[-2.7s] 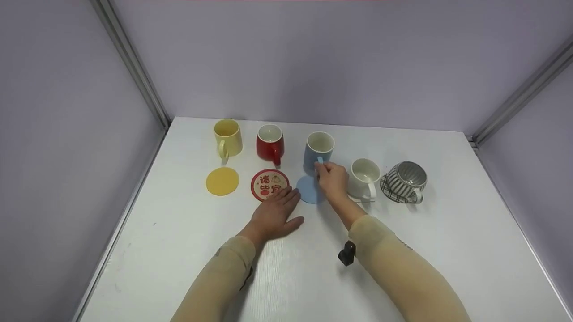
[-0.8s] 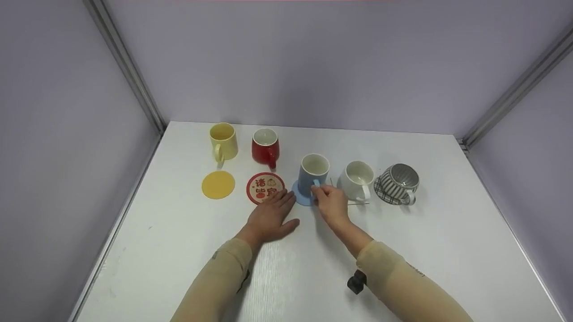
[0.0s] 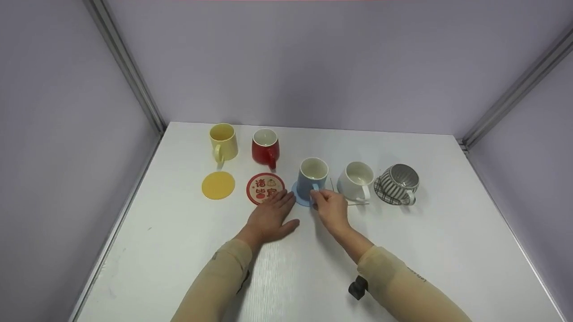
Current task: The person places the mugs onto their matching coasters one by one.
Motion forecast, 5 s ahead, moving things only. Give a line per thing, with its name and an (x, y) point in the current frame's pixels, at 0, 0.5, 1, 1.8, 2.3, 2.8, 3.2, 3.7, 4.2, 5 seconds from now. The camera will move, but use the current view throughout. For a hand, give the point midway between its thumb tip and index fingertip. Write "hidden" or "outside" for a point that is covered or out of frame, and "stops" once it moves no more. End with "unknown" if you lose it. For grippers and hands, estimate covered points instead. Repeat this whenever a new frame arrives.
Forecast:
left hand: (297, 208) (296, 208) (297, 208) (297, 208) (296, 209) (296, 208) (297, 208) (296, 208) (293, 206) (247, 182)
right hand: (311, 198) (311, 198) (312, 199) (311, 201) (312, 203) (310, 201) (310, 202) (309, 202) (310, 198) (275, 214)

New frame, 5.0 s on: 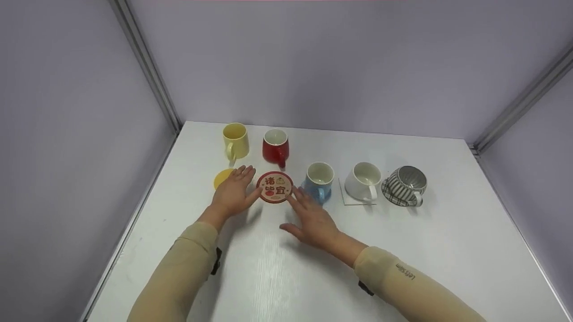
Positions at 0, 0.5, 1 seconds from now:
left hand: (257, 179) (255, 172) (256, 163)
right hand: (283, 209) (272, 219) (272, 218)

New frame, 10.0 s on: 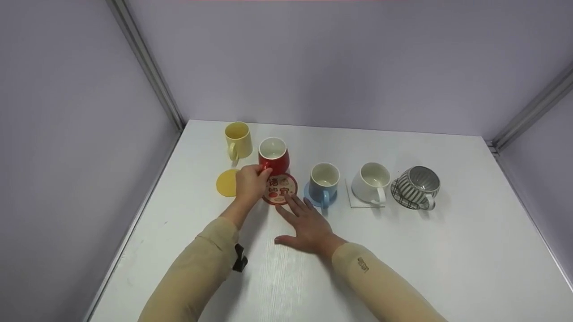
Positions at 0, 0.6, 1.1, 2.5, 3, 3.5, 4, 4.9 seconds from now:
red mug: (274, 157) (274, 162) (274, 168) (277, 175) stops
left hand: (270, 170) (270, 176) (271, 180) (273, 188) (273, 190) stops

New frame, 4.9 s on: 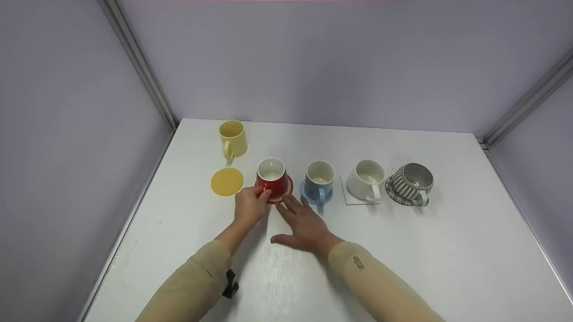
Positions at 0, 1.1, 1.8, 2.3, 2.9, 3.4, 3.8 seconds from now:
left hand: (269, 193) (272, 193) (274, 193) (276, 193) (265, 185) (228, 164) (220, 156)

